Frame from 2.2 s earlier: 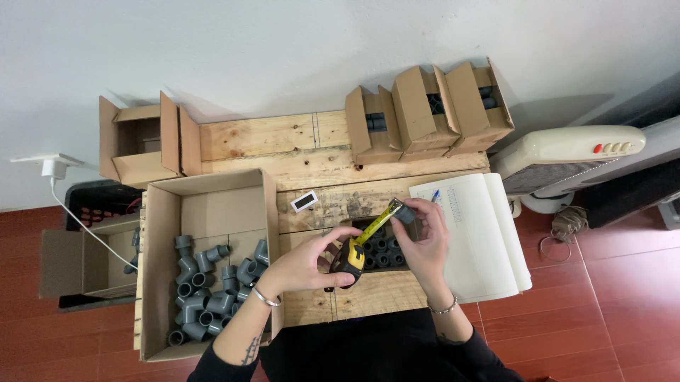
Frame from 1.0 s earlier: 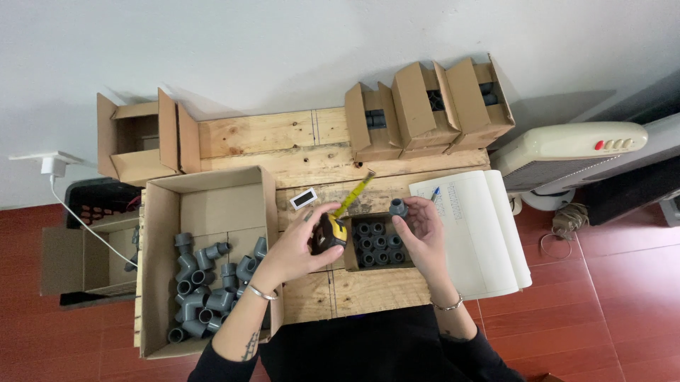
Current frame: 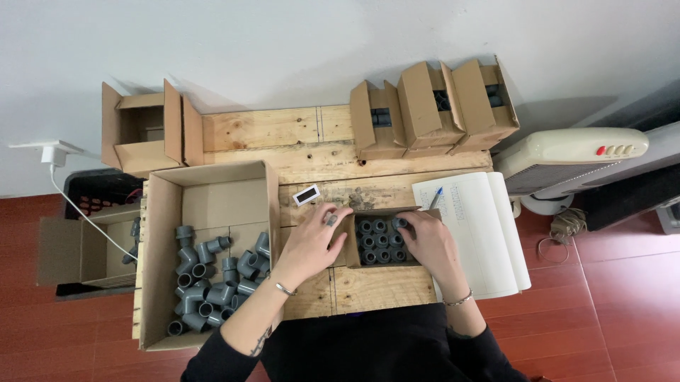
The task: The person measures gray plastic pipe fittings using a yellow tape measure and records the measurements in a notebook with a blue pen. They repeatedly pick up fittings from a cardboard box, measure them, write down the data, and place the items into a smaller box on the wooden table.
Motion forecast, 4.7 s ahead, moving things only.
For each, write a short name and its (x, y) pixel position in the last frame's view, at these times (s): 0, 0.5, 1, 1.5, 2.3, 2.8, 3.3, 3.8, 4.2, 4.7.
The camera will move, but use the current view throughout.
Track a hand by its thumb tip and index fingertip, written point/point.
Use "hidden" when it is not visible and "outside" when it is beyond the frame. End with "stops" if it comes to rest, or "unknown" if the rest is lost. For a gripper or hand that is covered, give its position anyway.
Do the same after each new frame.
blue pen: (436, 198) (436, 198) (436, 198) (453, 212) (516, 222) (537, 222) (546, 214) (588, 213) (544, 209) (497, 214)
open white notebook: (475, 236) (475, 236) (475, 236) (475, 236) (475, 236) (492, 236) (491, 238) (484, 233) (470, 231) (480, 231)
left hand: (343, 235)/(349, 212) (347, 242)/(357, 216) (345, 242)/(357, 217) (346, 245)/(358, 218) (378, 238)/(389, 228) (459, 188)/(462, 187) (465, 188)/(460, 185) (458, 180)/(456, 184) (399, 178)/(398, 181) (403, 189)/(400, 180)
right hand: (402, 230)/(397, 220) (401, 230)/(385, 219) (444, 202)/(450, 191) (458, 207)/(444, 194) (481, 211)/(476, 206) (491, 212)/(486, 207) (492, 213)/(487, 208) (517, 219)/(511, 210) (476, 218)/(467, 213) (441, 216)/(438, 217)

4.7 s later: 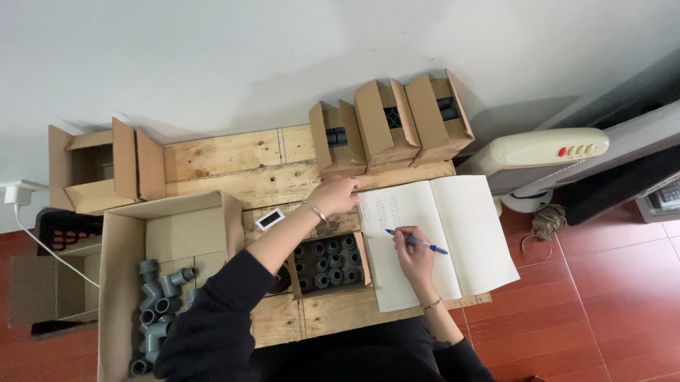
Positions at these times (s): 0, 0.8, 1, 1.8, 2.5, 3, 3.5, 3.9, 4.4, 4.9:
yellow and black tape measure: (280, 280) (280, 280) (280, 280) (280, 280) (280, 280) (278, 272) (275, 265) (272, 266) (289, 272) (292, 279)
gray pipe fitting: (183, 276) (183, 276) (183, 276) (183, 276) (181, 269) (296, 252) (324, 231) (325, 230) (332, 220) (337, 215)
blue pen: (418, 241) (411, 248) (403, 260) (354, 294) (319, 325) stops
left hand: (359, 206)/(358, 197) (276, 248)/(276, 237) (276, 246)/(277, 236) (165, 271)/(172, 259) (175, 280)/(180, 272) (298, 265)/(290, 244) (281, 296)/(280, 263) (277, 285)/(266, 265) (294, 293)/(296, 250) (293, 303)/(302, 247)
right hand: (397, 232)/(396, 232) (399, 229)/(398, 232) (395, 232)/(394, 227) (401, 244)/(383, 236) (379, 239)/(365, 239) (295, 268)/(292, 238) (318, 242)/(320, 221) (321, 241)/(322, 221) (328, 233)/(333, 212) (337, 226)/(340, 209)

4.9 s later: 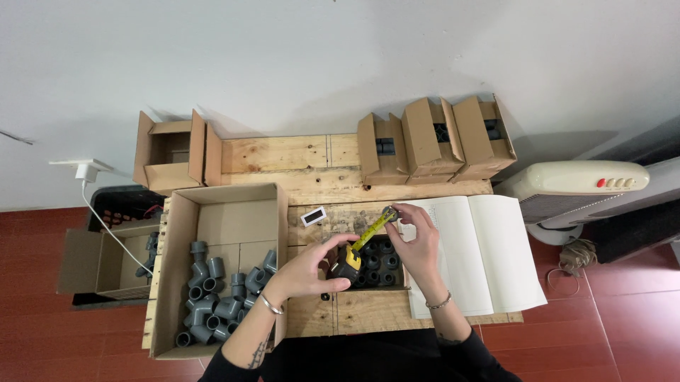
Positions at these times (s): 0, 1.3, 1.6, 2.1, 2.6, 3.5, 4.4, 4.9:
right hand: (388, 224)/(395, 208) (387, 223)/(394, 208) (387, 222)/(393, 207) (388, 219)/(397, 204) (386, 219)/(391, 200) (389, 221)/(394, 202) (404, 215)/(396, 212) (403, 216)/(394, 211)

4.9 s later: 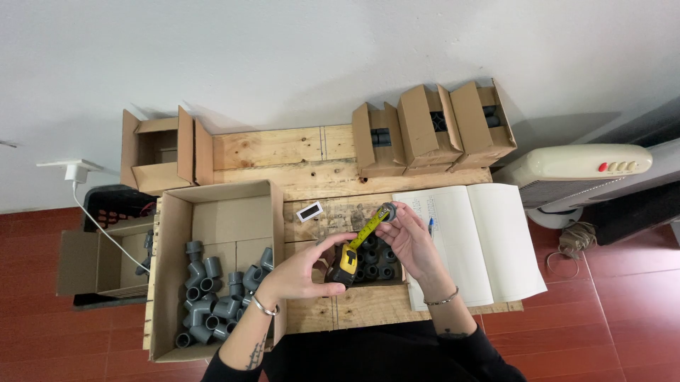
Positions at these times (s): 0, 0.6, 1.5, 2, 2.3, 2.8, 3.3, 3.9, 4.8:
right hand: (401, 212)/(391, 207) (401, 212)/(391, 207) (381, 220)/(391, 200) stops

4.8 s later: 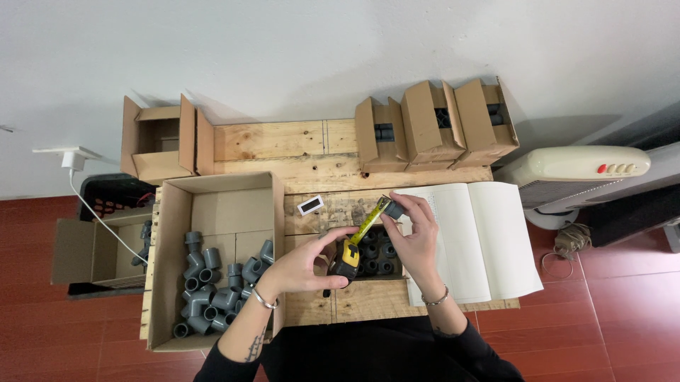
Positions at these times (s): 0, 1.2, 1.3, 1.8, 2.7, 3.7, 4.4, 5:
yellow and black tape measure: (346, 261) (310, 264) stops
gray pipe fitting: (393, 209) (379, 240) (383, 239) (400, 231) stops
left hand: (349, 285)/(357, 230) (321, 289)/(311, 256) (324, 291)/(313, 258) (365, 247)/(365, 250) (358, 241)/(358, 248) (366, 259)/(366, 263) (350, 265)/(352, 266) (355, 270)/(353, 264)
right hand: (384, 215)/(392, 194) (380, 250)/(378, 233) (385, 248)/(384, 233) (407, 235)/(408, 223) stops

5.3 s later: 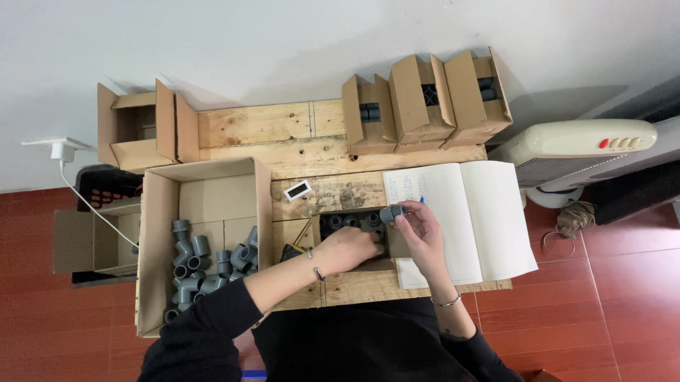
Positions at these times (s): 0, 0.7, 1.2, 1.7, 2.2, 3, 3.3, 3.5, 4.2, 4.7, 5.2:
gray pipe fitting: (391, 214) (394, 214) (386, 217) (377, 219) (376, 220) (375, 224) (375, 226) (371, 225) hidden hidden hidden
left hand: (368, 253)/(366, 254) (371, 234)/(374, 233) (354, 236)/(363, 236) (349, 241)/(363, 237) (348, 240)/(362, 238) (355, 225)/(361, 226) (356, 226)/(359, 229) (351, 226)/(351, 231) (343, 235)/(345, 238) (341, 230)/(344, 232) (332, 233)/(336, 231)
right hand: (397, 216)/(399, 205) (402, 216)/(402, 205) (387, 223)/(390, 211) (376, 227)/(382, 220) (378, 228)/(383, 220) (382, 234)/(376, 224) (383, 233)/(379, 226) (380, 227)/(373, 224) (367, 228)/(364, 226) (366, 230)/(363, 227) (358, 230)/(352, 223)

